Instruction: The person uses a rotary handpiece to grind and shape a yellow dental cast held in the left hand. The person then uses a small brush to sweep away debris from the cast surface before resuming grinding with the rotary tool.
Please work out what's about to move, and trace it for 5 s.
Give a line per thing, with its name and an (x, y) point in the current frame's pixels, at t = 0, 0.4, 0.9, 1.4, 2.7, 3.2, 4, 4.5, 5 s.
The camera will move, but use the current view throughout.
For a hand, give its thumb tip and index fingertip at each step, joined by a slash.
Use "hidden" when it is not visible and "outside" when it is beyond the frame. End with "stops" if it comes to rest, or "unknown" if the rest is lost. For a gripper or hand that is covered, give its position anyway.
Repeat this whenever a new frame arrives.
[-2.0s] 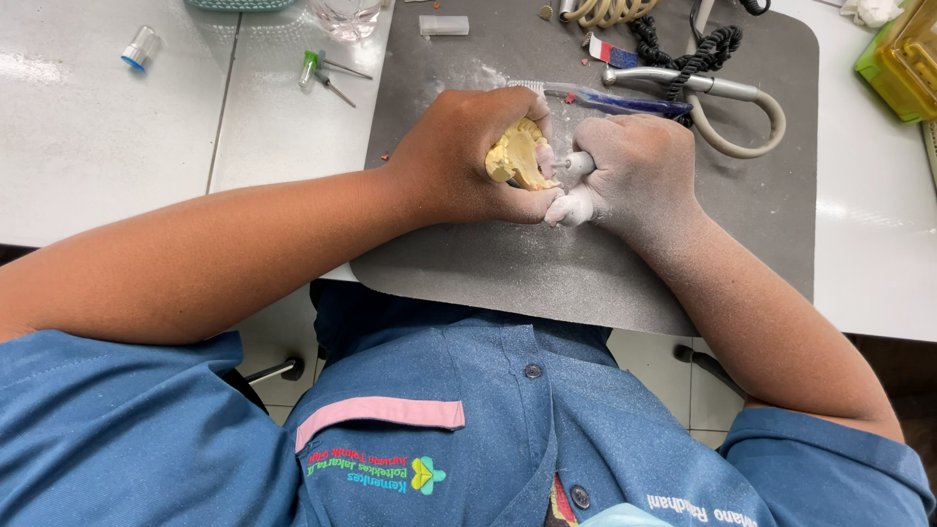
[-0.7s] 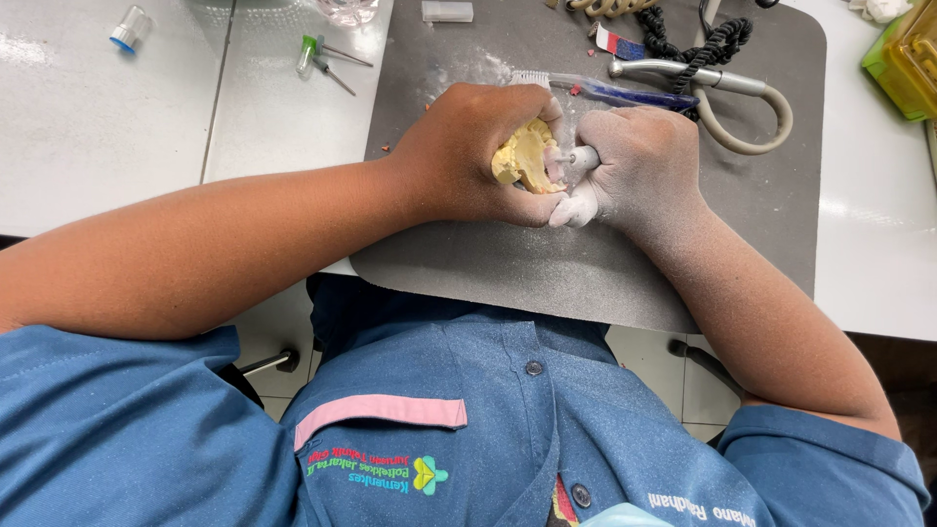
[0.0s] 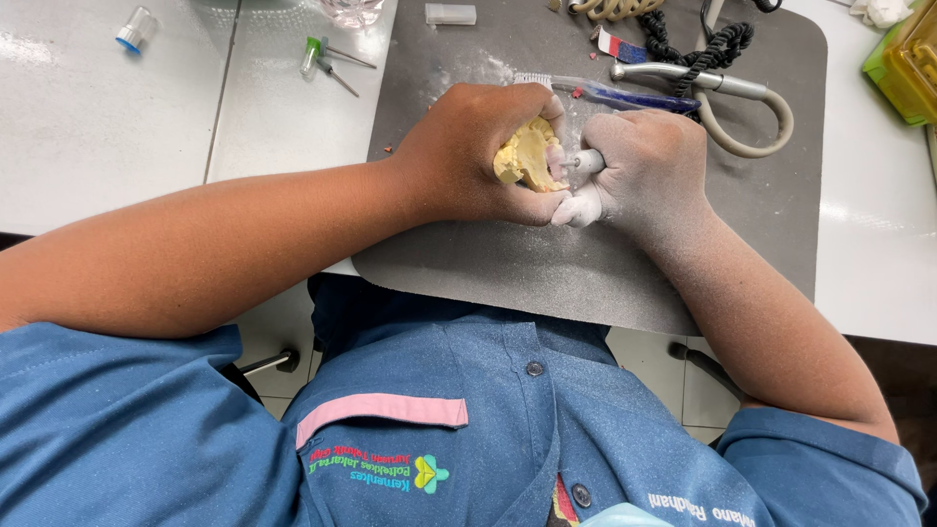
right hand: (534, 185)/(605, 162) (539, 170)/(602, 166) (531, 187)/(601, 159) (540, 173)/(602, 163) (536, 196)/(609, 168) (535, 192)/(603, 166) (543, 165)/(605, 168) (535, 197)/(602, 169) (541, 205)/(604, 171)

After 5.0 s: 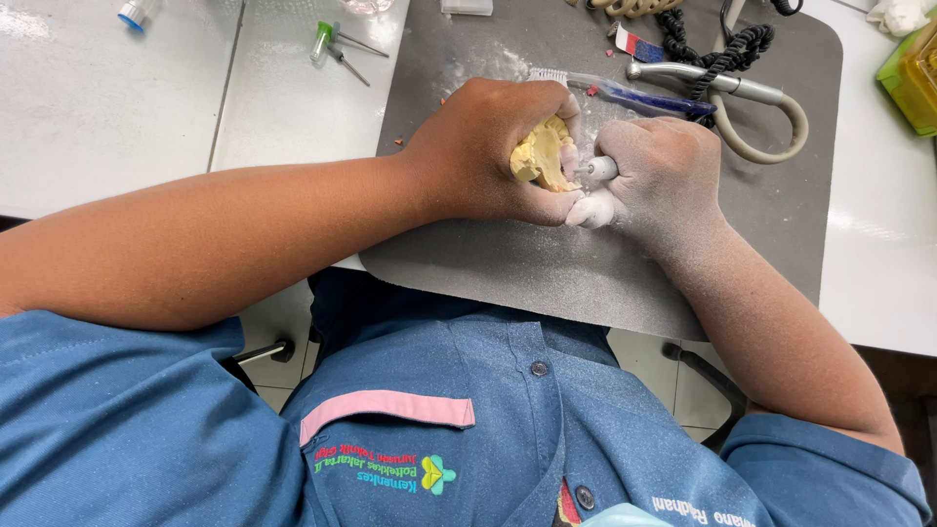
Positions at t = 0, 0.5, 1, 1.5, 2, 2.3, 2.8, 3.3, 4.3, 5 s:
yellow dental cast with pink denture piece: (545, 154) (546, 153) (544, 143) (568, 146) (570, 104) (570, 89) (588, 105) (608, 139) (630, 71) (640, 86)
gray rotary handpiece with grinding bur: (602, 170) (607, 166) (610, 162) (653, 167) (676, 150) (666, 150) (661, 141) (683, 144) (640, 199) (639, 199)
left hand: (571, 207)/(562, 136) (575, 206)/(566, 131) (577, 195)/(570, 124) (602, 189)/(613, 108) (605, 159)/(601, 65) (580, 108)/(582, 61) (584, 69)/(609, 40) (602, 144)/(636, 59) (591, 134)/(610, 24) (600, 151)/(616, 49)
right hand: (550, 204)/(615, 171) (553, 170)/(619, 165) (551, 199)/(622, 163) (578, 197)/(646, 165) (614, 164)/(657, 153) (612, 147)/(647, 139) (618, 131)/(641, 126) (635, 123)/(657, 118) (605, 168)/(660, 60) (602, 167)/(666, 63)

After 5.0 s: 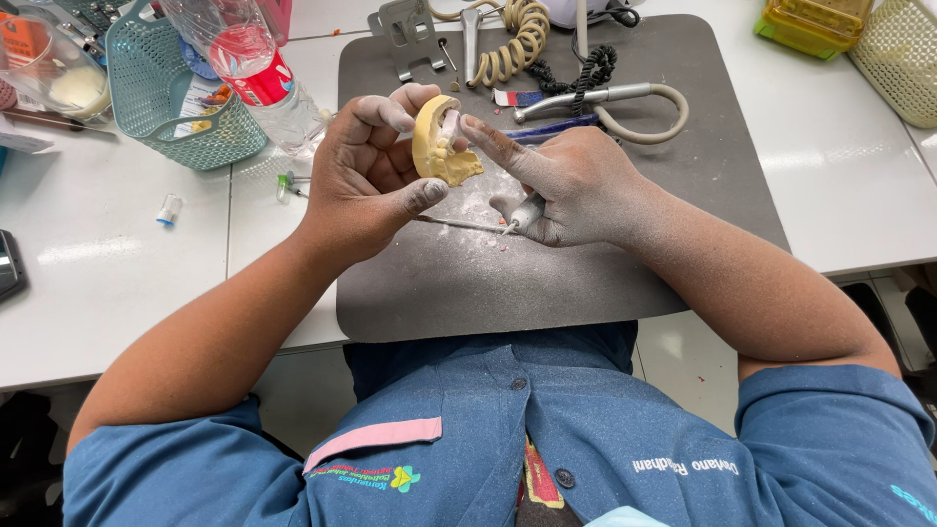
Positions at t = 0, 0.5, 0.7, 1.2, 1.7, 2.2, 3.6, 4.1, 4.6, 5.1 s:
yellow dental cast with pink denture piece: (441, 142) (441, 143) (442, 144) (444, 144) (445, 146) (445, 146) (453, 178) (468, 195) (476, 204) (458, 183)
gray rotary handpiece with grinding bur: (527, 212) (526, 214) (526, 213) (526, 216) (527, 215) (528, 213) (544, 183) (547, 192) (543, 190) (565, 134)
left hand: (440, 191)/(409, 130) (439, 192)/(408, 130) (439, 192)/(409, 132) (439, 195)/(411, 134) (443, 196)/(412, 134) (442, 193)/(414, 130) (418, 182)/(435, 109) (431, 202)/(468, 130) (454, 231)/(499, 157) (473, 234)/(467, 146)
right hand: (500, 200)/(470, 119) (499, 201)/(466, 123) (499, 201)/(467, 124) (501, 203)/(470, 124) (498, 208)/(468, 124) (498, 211)/(468, 123) (502, 187)/(486, 122) (502, 182)/(492, 147) (496, 186)/(504, 170) (555, 151)/(556, 132)

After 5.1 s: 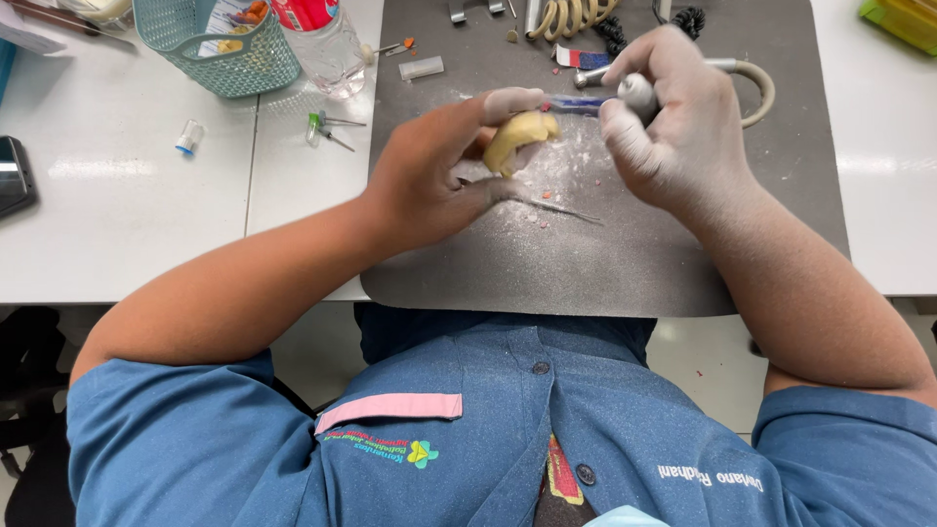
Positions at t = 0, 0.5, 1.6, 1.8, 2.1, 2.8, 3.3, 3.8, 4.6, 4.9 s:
yellow dental cast with pink denture piece: (517, 139) (514, 106) (515, 149) (511, 158) (514, 174) (504, 195) (524, 165) (521, 171) (491, 194) (486, 212)
gray rotary handpiece with grinding bur: (637, 95) (628, 75) (587, 124) (577, 149) (577, 157) (604, 164) (589, 175) (582, 164) (601, 163) (578, 185)
left hand: (522, 199)/(535, 97) (497, 148)/(518, 71) (501, 162)/(519, 106) (507, 176)/(530, 128) (503, 178)/(529, 142) (477, 164)/(541, 157) (528, 190)/(539, 146) (519, 196)/(526, 149) (502, 149)/(527, 155) (510, 172)/(512, 193)
right hand: (622, 115)/(627, 92) (624, 100)/(635, 75) (535, 148)/(591, 132) (524, 164)/(581, 154) (525, 172)/(586, 155) (557, 207)/(605, 163) (530, 210)/(602, 170) (525, 212)/(595, 159) (543, 214)/(609, 163) (530, 228)/(597, 170)

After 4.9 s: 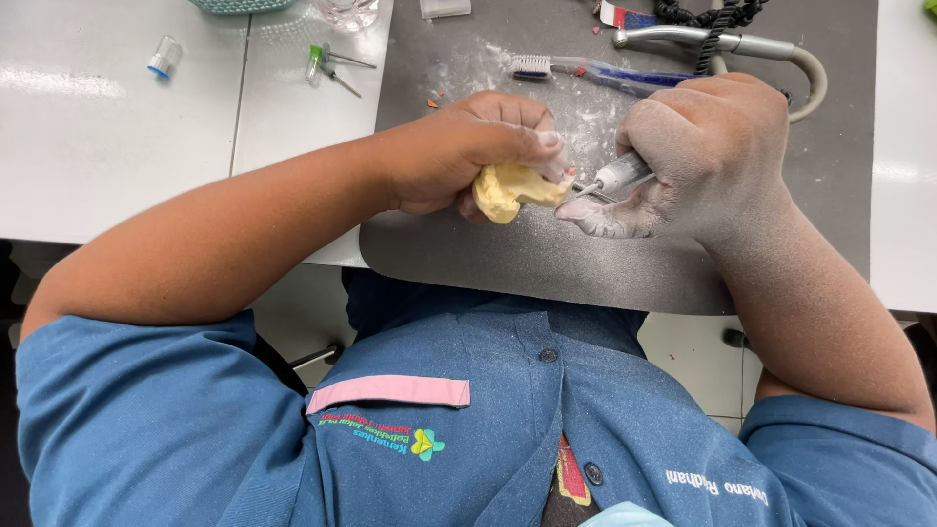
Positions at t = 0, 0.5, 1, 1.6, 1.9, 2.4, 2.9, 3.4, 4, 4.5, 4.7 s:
gray rotary handpiece with grinding bur: (622, 173) (614, 171) (608, 175) (603, 175) stops
left hand: (552, 149)/(548, 171) (551, 163)/(555, 178) (545, 172)/(560, 180) (546, 171)/(561, 182) (547, 173)/(559, 185) (545, 168)/(558, 181) stops
right hand: (562, 213)/(644, 157) (549, 224)/(638, 161) (547, 242)/(632, 166) (548, 249)/(631, 170) (548, 249)/(632, 171) (541, 241)/(630, 172) (549, 244)/(624, 168) (549, 243)/(626, 158) (552, 240)/(631, 164) (550, 234)/(629, 161) (547, 236)/(625, 158)

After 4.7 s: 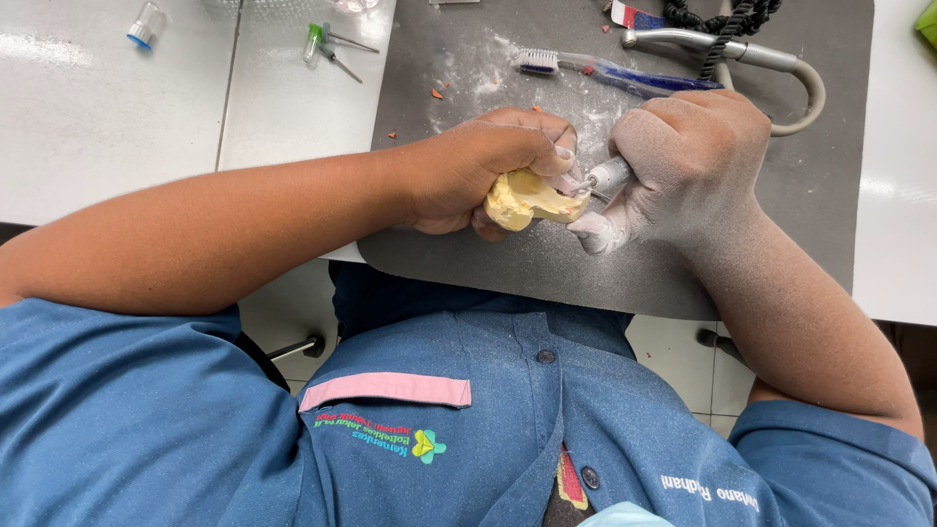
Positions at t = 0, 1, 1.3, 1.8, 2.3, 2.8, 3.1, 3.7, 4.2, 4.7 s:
yellow dental cast with pink denture piece: (531, 199) (531, 227) (530, 223) (529, 220) (529, 217) stops
gray rotary handpiece with grinding bur: (611, 174) (616, 194) (614, 193) (609, 191) (609, 190) (612, 183) (610, 183) (606, 184) (607, 186) (611, 180)
left hand: (563, 166)/(559, 181) (568, 190)/(553, 202) (563, 187)/(560, 199) (562, 180)/(559, 200) (559, 182)/(560, 192) (556, 175)/(564, 190) (555, 176)/(563, 188) (559, 175)/(564, 187) (557, 176)/(559, 188) (555, 169)/(567, 190)
right hand: (551, 238)/(633, 163) (561, 254)/(633, 169) (565, 256)/(630, 172) (551, 241)/(625, 167) (552, 240)/(625, 169) (557, 233)/(630, 166) (553, 240)/(625, 167) (551, 240)/(623, 169) (555, 237)/(627, 169) (547, 230)/(626, 162)

